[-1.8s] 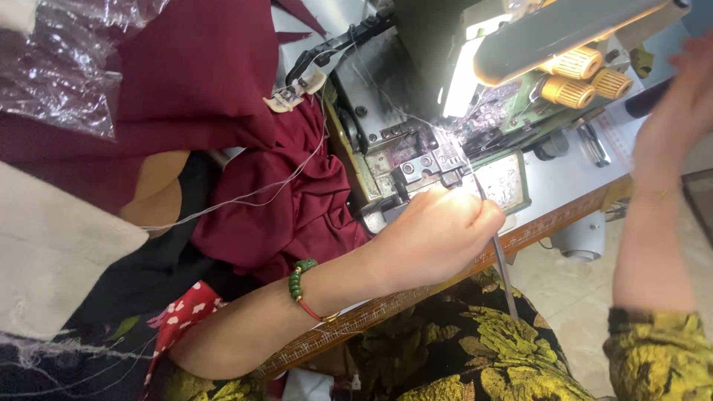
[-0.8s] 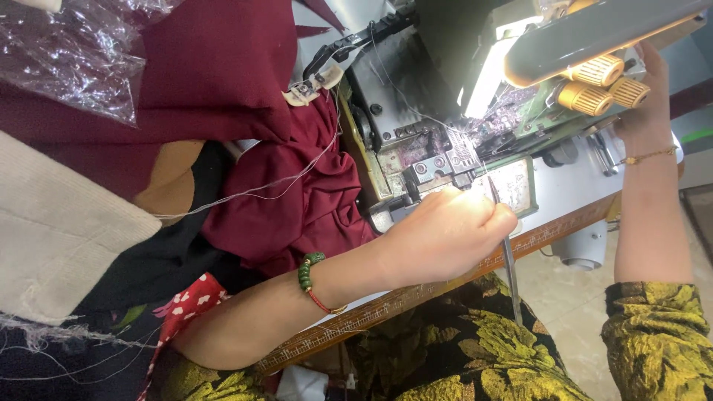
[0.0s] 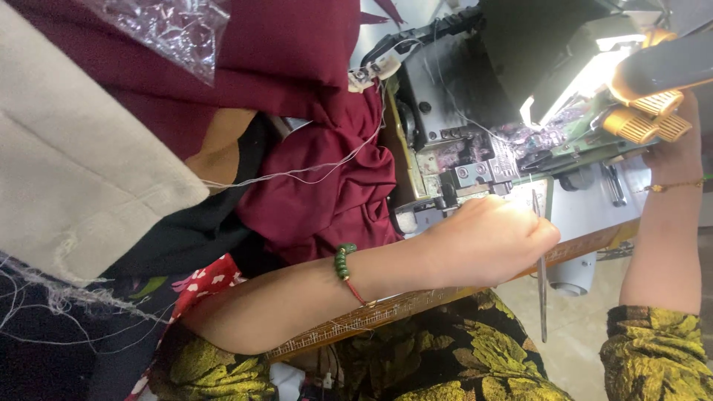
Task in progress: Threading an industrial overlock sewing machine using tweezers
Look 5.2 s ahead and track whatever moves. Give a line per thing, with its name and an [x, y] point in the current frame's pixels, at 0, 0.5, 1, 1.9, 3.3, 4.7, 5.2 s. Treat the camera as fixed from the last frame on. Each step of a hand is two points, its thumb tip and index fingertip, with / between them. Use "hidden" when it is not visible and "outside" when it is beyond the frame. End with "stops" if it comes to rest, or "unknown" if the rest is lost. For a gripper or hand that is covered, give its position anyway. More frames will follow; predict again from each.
long metal tweezers: [541, 265] [540, 264] [539, 263] [548, 257] [539, 263] [521, 269] [523, 265]
left hand: [506, 243]/[511, 246] [504, 243]/[510, 243] [500, 237]/[507, 242] [515, 250]/[512, 253] [501, 251]/[503, 249] [484, 248]/[485, 258] [477, 248]/[486, 254]
right hand: [697, 73]/[678, 77] [685, 77]/[670, 79] [700, 79]/[687, 77] [709, 173]/[692, 180] [655, 74]/[632, 72] [711, 73]/outside outside

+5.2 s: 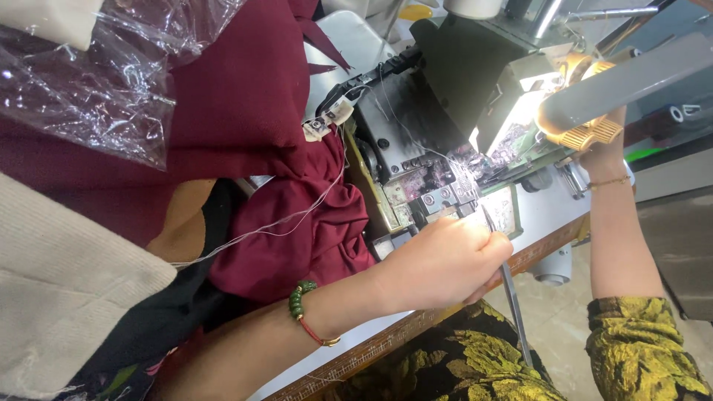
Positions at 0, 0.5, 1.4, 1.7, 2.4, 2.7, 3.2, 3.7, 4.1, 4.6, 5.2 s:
long metal tweezers: [508, 281] [524, 294] [583, 261] [557, 251] [550, 250] [519, 248] [493, 240] [486, 234] [489, 232] stops
white needle thread: [432, 151] [432, 151] [446, 163] [448, 165] [456, 167] [455, 170] [455, 168] [456, 166] stops
left hand: [462, 269]/[471, 275] [504, 251]/[487, 305] [481, 215]/[455, 224] [446, 207]/[449, 225] [448, 201]/[448, 188] [433, 207]/[437, 192] [434, 202]/[442, 205] [427, 196]/[444, 192] stops
right hand: [661, 83]/[668, 69] [510, 307]/[538, 289] [572, 258]/[598, 259] [544, 244]/[557, 239] [537, 245]/[555, 243] [511, 242]/[522, 239] [486, 232]/[500, 229] [478, 227]/[487, 223] [483, 226]/[492, 221] stops

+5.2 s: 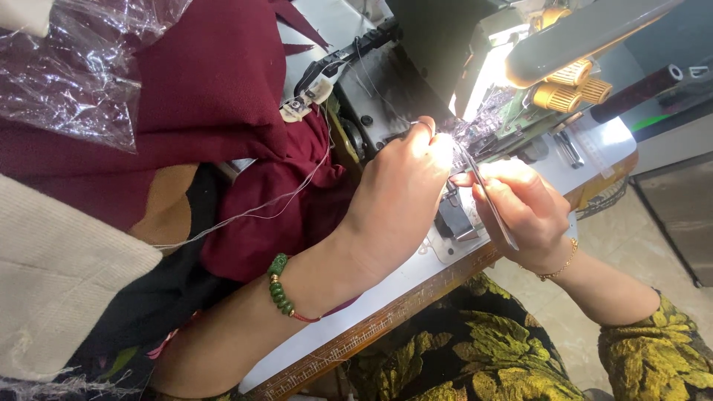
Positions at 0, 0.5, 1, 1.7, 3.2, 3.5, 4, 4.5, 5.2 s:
long metal tweezers: [487, 195] [481, 197] [473, 197] [467, 196] [517, 197] [515, 193] [515, 193] [515, 191] [512, 185]
left hand: [421, 165]/[438, 166] [423, 164]/[439, 166] [429, 165]/[439, 166] [438, 169]/[438, 168] [423, 162]/[437, 167] stops
right hand: [480, 189]/[488, 184] [472, 190]/[481, 183] [465, 189]/[474, 186] [460, 188]/[470, 186] [497, 172]/[507, 182] [497, 169]/[505, 179] [496, 168]/[503, 177] [498, 168]/[505, 173] [497, 162]/[502, 170]

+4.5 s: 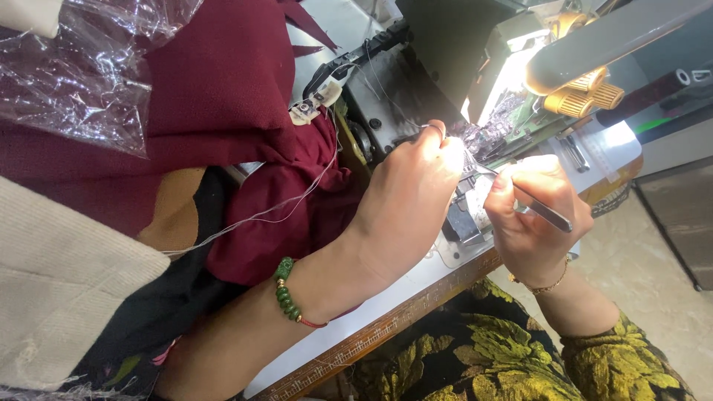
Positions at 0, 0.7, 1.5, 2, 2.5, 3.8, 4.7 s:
long metal tweezers: [524, 198] [520, 192] [632, 221] [691, 299] hidden [439, 140] [448, 143]
white needle thread: [466, 151] [465, 152] [464, 137] [469, 142] hidden [474, 140] [477, 141]
left hand: [431, 165]/[445, 174] [430, 166]/[445, 172] [440, 187]/[442, 183] [559, 284]/[536, 263] [405, 205]/[413, 205] [411, 122]/[382, 146] [432, 140]/[412, 166]
right hand: [507, 174]/[513, 179] [505, 169]/[510, 177] [614, 209]/[635, 209] [660, 279]/[680, 271] [478, 292]/[500, 279] [462, 274]/[483, 266] [461, 272]/[482, 266]

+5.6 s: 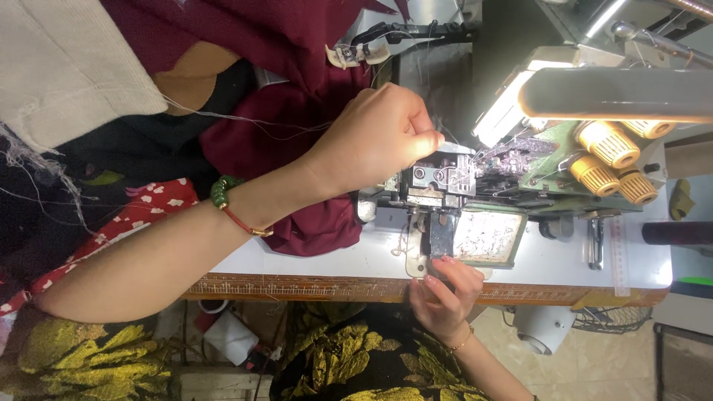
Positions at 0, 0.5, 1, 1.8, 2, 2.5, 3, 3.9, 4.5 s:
long metal tweezers: [449, 147] [443, 134] [414, 128] [448, 146] [448, 147] [446, 144] [353, 112] [506, 333] [549, 313]
white needle thread: [475, 154] [475, 145] [461, 146] [471, 156] [471, 156] [471, 153] [437, 133] [446, 163] [453, 150]
left hand: [441, 138]/[417, 154] [429, 125]/[411, 143] [399, 121]/[371, 147] [436, 136]/[391, 147] [435, 138]/[392, 151] [430, 135]/[403, 154] [339, 114]/[326, 138] [495, 364]/[511, 343] [451, 154]/[444, 139]
right hand: [416, 277]/[430, 278] [415, 276]/[430, 276] [414, 278]/[430, 278] [413, 277]/[429, 276] [414, 277]/[429, 278] [415, 275]/[429, 277] [414, 277]/[430, 277] [525, 358]/[484, 341] [585, 247]/[586, 247]

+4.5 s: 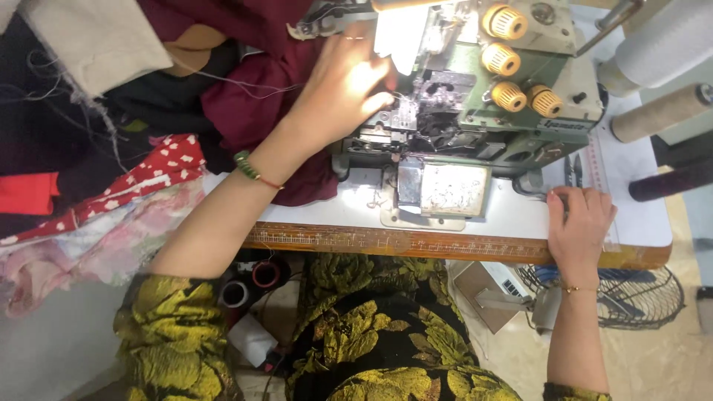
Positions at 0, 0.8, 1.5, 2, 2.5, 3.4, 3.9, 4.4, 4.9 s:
long metal tweezers: [506, 233] [558, 204] stops
presser foot on black swing arm: [323, 21] [323, 21] [340, 40] [365, 80] [364, 95] stops
silver metal cloth plate cover: outside outside outside outside outside [343, 10] [316, 56] [325, 67] [344, 44]
white needle thread: [396, 96] [378, 124] [386, 140] [381, 147] [379, 146] [386, 136] [386, 136] [389, 142] [398, 148]
burgundy fabric: [234, 17] [234, 17] [234, 17] [234, 17] [231, 26] [279, 18] [271, 28] stops
left hand: [393, 98]/[383, 83] [374, 140]/[364, 136] [351, 51]/[326, 48] [364, 66]/[341, 106] [278, 31]/[288, 19] [245, 56]/[227, 41] [295, 101]/[301, 103] [296, 95]/[267, 69] [375, 123]/[342, 90]
right hand: [554, 195]/[557, 197] [383, 118]/[383, 110] [384, 132]/[382, 133] [383, 146]/[384, 144] [381, 144]/[381, 143] [388, 139]/[389, 138] [390, 137]/[391, 138] [395, 142]/[394, 144] [404, 144]/[404, 147]

